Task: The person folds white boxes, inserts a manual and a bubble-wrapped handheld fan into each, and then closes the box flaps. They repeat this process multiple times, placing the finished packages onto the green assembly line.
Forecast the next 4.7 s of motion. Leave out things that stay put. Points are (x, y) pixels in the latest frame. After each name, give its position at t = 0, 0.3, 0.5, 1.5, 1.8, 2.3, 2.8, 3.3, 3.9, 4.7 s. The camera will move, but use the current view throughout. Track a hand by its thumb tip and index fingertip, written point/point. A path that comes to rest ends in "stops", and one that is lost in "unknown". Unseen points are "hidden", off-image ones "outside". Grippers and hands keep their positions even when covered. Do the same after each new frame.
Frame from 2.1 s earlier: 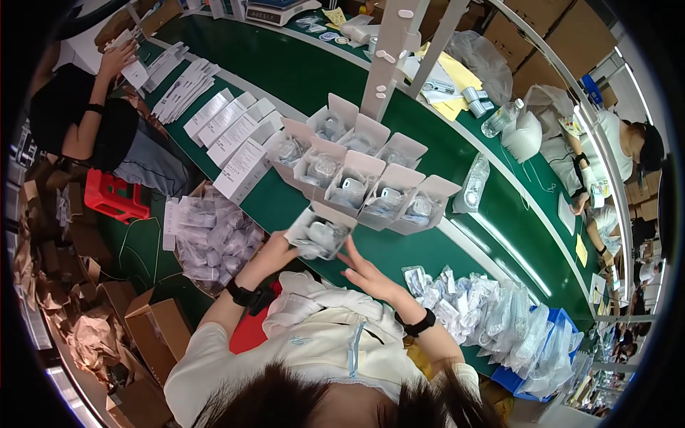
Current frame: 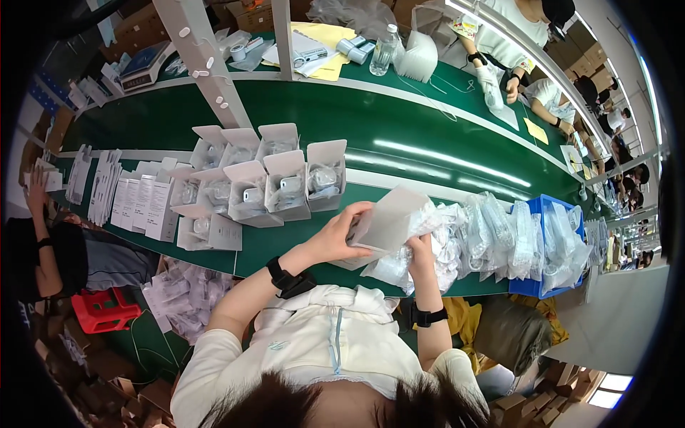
white carton box: (380, 227) (372, 226) (349, 229) (330, 240) (333, 234) (338, 243) (301, 238) (258, 235) (236, 235) (236, 235)
white carton box: (161, 211) (161, 211) (161, 211) (161, 211) (161, 211) (161, 211) (161, 211) (161, 211) (161, 211) (176, 217)
white carton box: (144, 204) (144, 204) (144, 204) (144, 204) (144, 204) (144, 204) (144, 204) (144, 204) (144, 204) (156, 216)
white carton box: hidden hidden hidden hidden hidden hidden hidden hidden (114, 193) (118, 211)
bubble-wrapped handheld fan: (433, 221) (443, 222) (394, 220) (327, 240) (327, 240) hidden hidden hidden hidden hidden
small bagged accessory: hidden hidden hidden (378, 235) (333, 253) (324, 255) (293, 250) (250, 244) (220, 238) (220, 238)
left hand: (370, 258)/(371, 211) (360, 257)/(365, 219) (354, 250)/(341, 212) (320, 243)/(315, 236) (323, 234)/(316, 228) (320, 244)/(317, 234) (222, 252)/(191, 253) (236, 244)/(200, 233) (108, 218)/(99, 221) (116, 227)/(122, 222)
right hand: (414, 236)/(420, 215) (465, 226)/(461, 204) (415, 219)/(419, 195) (380, 236)/(379, 224) (351, 256)/(351, 253) (343, 263)/(360, 223) (308, 273)/(302, 237) (262, 259)/(274, 227) (203, 298)/(196, 270) (178, 237)/(189, 218)

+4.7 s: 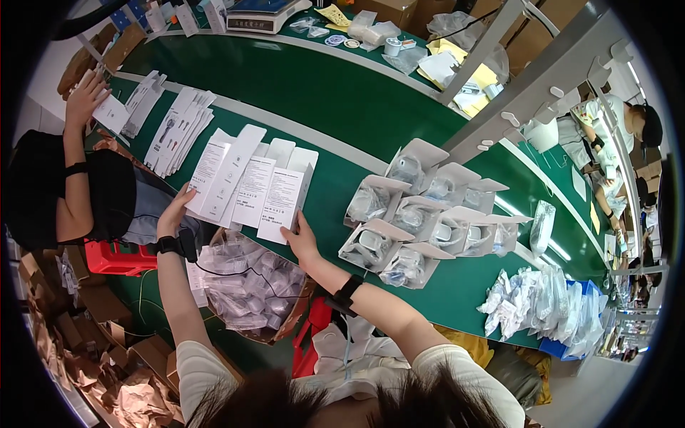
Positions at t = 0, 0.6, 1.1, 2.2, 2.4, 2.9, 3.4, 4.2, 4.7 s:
white carton box: (222, 180) (146, 234) (403, 399) (456, 318) (466, 315) (551, 297) (544, 284) (560, 275) (566, 232)
white carton box: (281, 203) (239, 242) (457, 325) (491, 314) (487, 311) (496, 315) (507, 322) stops
white carton box: (253, 193) (203, 246) (506, 371) (497, 327) (509, 326) stops
white carton box: (203, 173) (115, 216) outside (515, 327) (533, 325) stops
bubble-wrapped handheld fan: (543, 226) (543, 226) (543, 226) (543, 226) (543, 226) (543, 226) (437, 170) (557, 196) (554, 203)
left hand: (192, 191)/(196, 183) (102, 279)/(112, 260) outside/(256, 392) (438, 335)/(418, 294) (445, 328)/(433, 287) (541, 324)/(550, 271) (519, 311)/(531, 283) (553, 289)/(565, 256) (564, 246)/(577, 215)
right hand: (282, 229)/(298, 209) (267, 294)/(284, 247) (467, 373)/(490, 325) (482, 331)/(493, 311) (490, 317)/(498, 298) (528, 319)/(548, 287) (472, 175)/(494, 162) (611, 260)/(621, 243) (548, 265)/(551, 255)

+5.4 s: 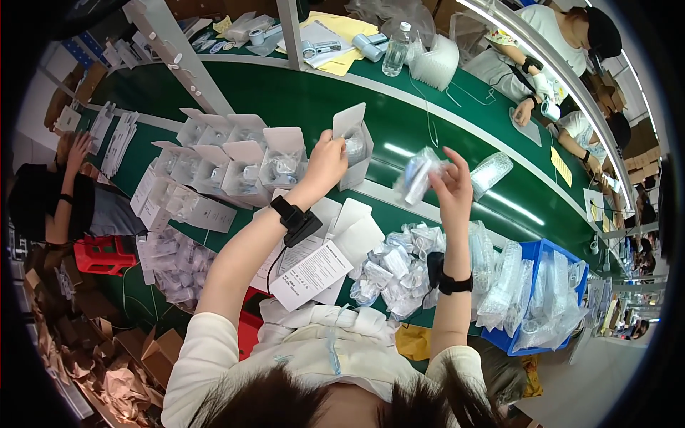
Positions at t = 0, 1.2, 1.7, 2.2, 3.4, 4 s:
white carton box: (354, 152) (347, 168) (344, 168) (346, 169) (322, 169) (322, 169)
white carton box: (311, 274) (311, 274) (311, 274) (311, 274) (347, 224) (352, 233)
bubble-wrapped handheld fan: (490, 173) (490, 173) (490, 173) (490, 173) (407, 133) (412, 203)
small bagged accessory: (418, 175) (346, 169) (342, 166) (344, 170) hidden hidden
left hand: (344, 155)/(339, 153) (335, 157)/(333, 154) (333, 156)/(335, 152) (329, 157)/(333, 151) (341, 272)/(341, 215) (370, 265)/(344, 221)
right hand: (428, 176)/(434, 159) (363, 171)/(360, 161) (351, 172)/(348, 166) (349, 183)/(348, 156) (420, 126)/(429, 127) (425, 204)/(468, 197)

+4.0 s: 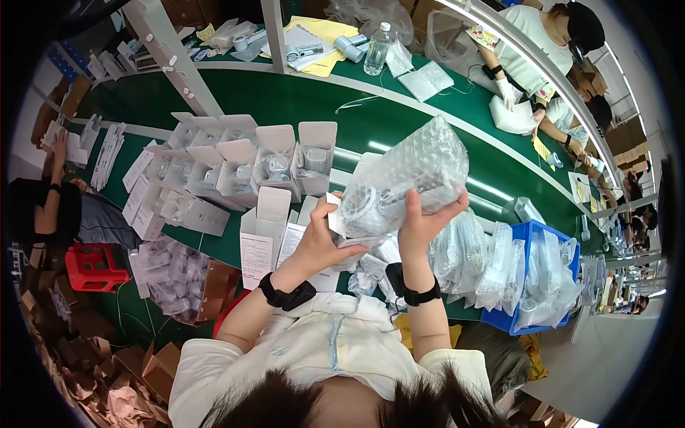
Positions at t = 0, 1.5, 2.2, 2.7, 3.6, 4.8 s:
white carton box: (348, 219) (325, 230) (300, 246) (183, 246) (223, 219) (220, 220)
white carton box: (317, 277) (317, 277) (317, 277) (317, 277) (330, 257) (346, 216)
bubble-wrapped handheld fan: (405, 182) (304, 254) (226, 281) (142, 271) (200, 238) hidden
bubble-wrapped handheld fan: (527, 211) (527, 211) (527, 211) (527, 211) (527, 211) (436, 180)
small bagged accessory: hidden (373, 239) (292, 261) (183, 263) (219, 232) hidden
left hand: (367, 251)/(339, 209) (317, 238)/(309, 236) (279, 243)/(271, 241) (168, 251)/(162, 250) (213, 219)/(213, 212) (338, 248)/(327, 203)
right hand: (415, 186)/(456, 177) (391, 240)/(396, 231) (382, 230)/(385, 199) (332, 233)/(332, 216) (345, 243)/(359, 218) (432, 183)/(433, 164)

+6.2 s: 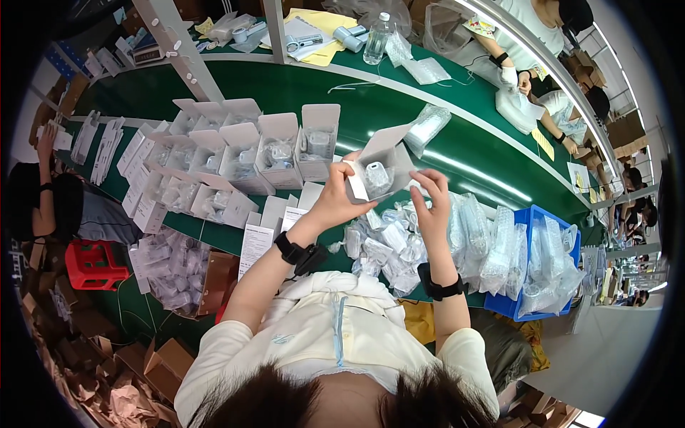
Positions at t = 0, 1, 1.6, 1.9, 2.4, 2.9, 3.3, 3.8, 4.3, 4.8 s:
white carton box: (378, 174) (350, 179) (342, 175) (345, 181) (347, 178) (343, 179) (340, 179) (344, 163) stops
bubble-wrapped handheld fan: (427, 128) (427, 128) (427, 128) (427, 128) (427, 128) (427, 128) (427, 128) (315, 86) (408, 98) (414, 173)
bubble-wrapped handheld fan: hidden hidden hidden (432, 116) (432, 116) (432, 116) (432, 116) (432, 116) (422, 115) (424, 179)
left hand: (375, 202)/(357, 173) (340, 175)/(337, 172) (317, 204)/(310, 184) (310, 243)/(314, 216) (310, 224)/(309, 203) (266, 256)/(247, 232) (276, 255)/(254, 228) (300, 256)/(284, 228) (298, 260)/(282, 232) (308, 237)/(289, 198)
right hand: (398, 200)/(410, 170) (352, 190)/(352, 181) (360, 190)/(352, 184) (370, 192)/(354, 191) (351, 203)/(348, 197) (345, 211)/(352, 175) (358, 206)/(359, 168) (330, 99)/(309, 88) (397, 106)/(415, 103) (407, 178)/(419, 172)

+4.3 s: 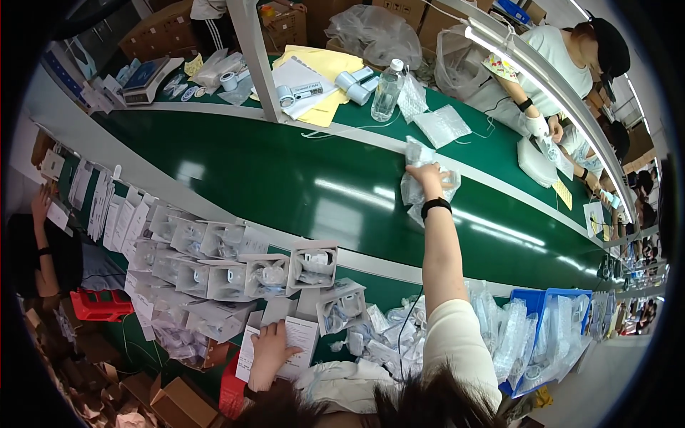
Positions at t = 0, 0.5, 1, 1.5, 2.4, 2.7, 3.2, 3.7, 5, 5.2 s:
white carton box: (298, 345) (295, 341) (299, 344) (308, 332) (318, 331) (313, 336) (308, 337) (302, 348) (302, 349) (298, 340)
bubble-wrapped handheld fan: (422, 171) (420, 285) (418, 381) (373, 353) (380, 403) (313, 384) (294, 408) (303, 354) (307, 336) hidden
bubble-wrapped handheld fan: (437, 193) (435, 270) (421, 273) hidden hidden hidden hidden (397, 258) (391, 368) (391, 368)
left hand: (300, 350)/(282, 323) (308, 333)/(287, 296) (318, 333)/(305, 305) (325, 331)/(316, 307) (329, 341)/(312, 311) (336, 336)/(310, 311) (324, 339)/(294, 316) (316, 351)/(294, 327) (298, 331)/(293, 327) (294, 325)/(290, 320)
right hand: (408, 170)/(427, 164) (416, 262)/(429, 250) (441, 321)/(438, 294) (391, 283)/(397, 262) (407, 350)/(410, 316) (358, 353)/(369, 332) (300, 341)/(292, 319) (373, 250)/(384, 227) (344, 364)/(333, 361) (311, 345)/(300, 338)

